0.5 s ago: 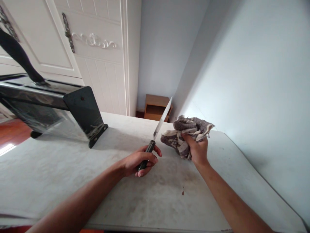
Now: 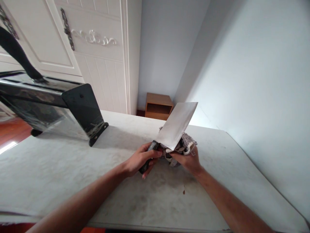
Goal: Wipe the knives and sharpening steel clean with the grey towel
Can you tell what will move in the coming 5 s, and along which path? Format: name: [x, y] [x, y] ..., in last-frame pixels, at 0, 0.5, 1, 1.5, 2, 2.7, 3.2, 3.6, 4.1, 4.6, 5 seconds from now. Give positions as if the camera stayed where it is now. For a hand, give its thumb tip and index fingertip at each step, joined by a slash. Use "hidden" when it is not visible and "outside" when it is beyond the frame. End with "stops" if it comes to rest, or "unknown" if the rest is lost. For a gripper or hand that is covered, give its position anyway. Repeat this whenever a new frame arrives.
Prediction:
cleaver with black handle: [170, 134] [165, 125] [151, 113] [161, 118] [152, 113] [151, 115] [153, 116] [155, 117] [152, 117] [148, 123] [150, 125]
grey patterned towel: [179, 148] [172, 150] [170, 146] [166, 148] [167, 155] [169, 156] [170, 152] [167, 158] [167, 160] [175, 146] [185, 140]
left hand: [162, 153]/[158, 155] [154, 139]/[153, 148] [149, 133]/[151, 132] [152, 135]/[158, 134] [152, 132]/[153, 131] [154, 133]/[149, 131] unknown
right hand: [170, 150]/[172, 142] [166, 156]/[166, 143] [166, 155]/[169, 138] [163, 159]/[166, 139] [161, 165]/[157, 145] [166, 164]/[164, 148] [164, 161]/[164, 143] [161, 165]/[153, 153] [161, 169]/[153, 158] [169, 151]/[164, 139] [176, 140]/[175, 129]

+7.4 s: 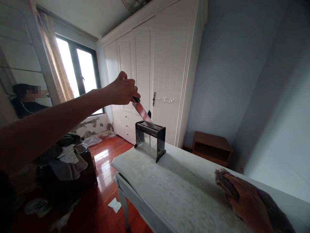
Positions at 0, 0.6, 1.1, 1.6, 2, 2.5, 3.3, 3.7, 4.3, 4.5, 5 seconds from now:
cleaver with black handle: [140, 110] [144, 111] [147, 111] [150, 110] [152, 115] [152, 124] [153, 135] [156, 127] stops
sharpening steel with black handle: [150, 116] [150, 116] [150, 116] [150, 116] [150, 116] [150, 116] [150, 116] [150, 116] [150, 121] [150, 121] [146, 108]
left hand: [137, 95]/[133, 98] [143, 99]/[138, 100] [152, 101]/[147, 99] [156, 100]/[154, 98] [153, 107]/[155, 106] [151, 119]/[154, 120] [153, 125]/[156, 125] [156, 113]/[160, 106] [153, 123]/[151, 116] [154, 123]/[150, 119] [149, 103]/[147, 100]

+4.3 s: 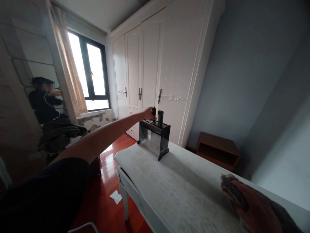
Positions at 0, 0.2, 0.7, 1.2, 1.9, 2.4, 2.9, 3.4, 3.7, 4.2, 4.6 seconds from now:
grey patterned towel: [258, 202] [258, 204] [258, 204] [260, 204] [264, 209] [258, 195] [240, 197] [237, 199] [241, 201] stops
sharpening steel with black handle: [154, 118] [155, 118] [151, 104] [149, 76] [237, 155] [234, 146] [230, 164] [235, 181] [238, 181] [242, 189] [245, 193]
left hand: [158, 121]/[156, 113] [159, 120]/[155, 115] [154, 99]/[152, 96] [152, 67]/[149, 62] [213, 134]/[204, 125] [208, 136]/[197, 133] [218, 160]/[209, 158] [218, 180]/[213, 175] [215, 178]/[216, 171] [214, 183]/[214, 182] [214, 184]/[212, 184]
right hand: [237, 199]/[233, 184] [237, 200]/[232, 183] [237, 199]/[232, 183] [237, 199]/[232, 183] [238, 201]/[231, 181] [260, 189]/[263, 189] [255, 184]/[241, 182] [246, 190]/[241, 192] [249, 191]/[249, 193] [247, 190]/[249, 193] [246, 193]/[247, 193]

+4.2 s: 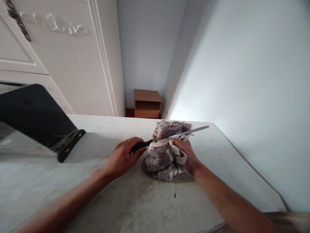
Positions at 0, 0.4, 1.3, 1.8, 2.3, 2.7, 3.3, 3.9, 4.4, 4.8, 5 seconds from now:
grey patterned towel: [166, 151] [167, 152] [166, 157] [160, 156] [162, 157] [173, 148] [179, 141] [166, 153] [166, 159] [167, 157] [167, 155]
sharpening steel with black handle: [166, 138] [168, 140] [164, 144] [170, 138] [160, 140] [151, 133] [153, 131] [161, 139] stops
left hand: [145, 148]/[145, 145] [145, 149]/[144, 147] [145, 146]/[141, 161] [146, 152]/[145, 157] [136, 142]/[137, 144] [131, 132]/[130, 129] [133, 134]/[130, 133] [138, 146]/[138, 147] [140, 149]/[145, 149] [142, 147]/[144, 140] [143, 142]/[142, 137]
right hand: [170, 139]/[171, 139] [169, 142]/[170, 140] [172, 148]/[169, 148] [164, 148]/[162, 141] [164, 145]/[165, 139] [175, 138]/[175, 134] [181, 133]/[182, 130] [170, 139]/[170, 135] [169, 142]/[168, 141] unknown

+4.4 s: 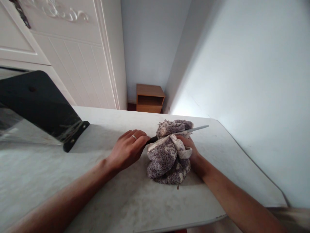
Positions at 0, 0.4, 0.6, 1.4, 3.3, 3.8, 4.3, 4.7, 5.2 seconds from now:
grey patterned towel: [170, 153] [171, 150] [172, 149] [176, 142] [189, 131] [183, 129] [173, 131] [169, 133] [164, 135]
sharpening steel with black handle: [170, 135] [168, 134] [168, 134] [160, 130] [150, 123] [150, 110] [165, 128] [169, 130] [172, 135]
left hand: [144, 142]/[149, 142] [147, 140]/[148, 133] [147, 134]/[146, 131] [139, 125]/[134, 127] [125, 120]/[123, 125] [124, 115]/[128, 121] [144, 129]/[143, 135] [151, 138]/[148, 139] [152, 143]/[152, 143]

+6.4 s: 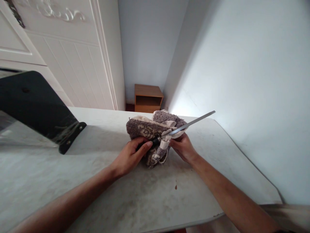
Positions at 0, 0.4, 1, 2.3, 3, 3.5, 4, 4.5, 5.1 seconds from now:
grey patterned towel: [156, 136] [154, 136] [152, 136] [156, 134] [150, 133] [148, 134] [147, 135] stops
sharpening steel with black handle: [171, 133] [166, 131] [164, 127] [160, 123] [156, 123] [162, 129] [163, 131] [162, 130] [157, 128]
left hand: [153, 142]/[149, 151] [150, 140]/[147, 149] [148, 136]/[146, 147] [150, 137]/[148, 143] [150, 136]/[148, 146] [157, 143]/[152, 149] [153, 141]/[150, 151] stops
right hand: [167, 141]/[165, 132] [165, 137]/[164, 130] [168, 131]/[178, 127] [170, 130]/[168, 128] [175, 137]/[159, 138] [161, 140]/[164, 134] [163, 140]/[162, 137] [168, 130]/[170, 133] [160, 139]/[160, 134]

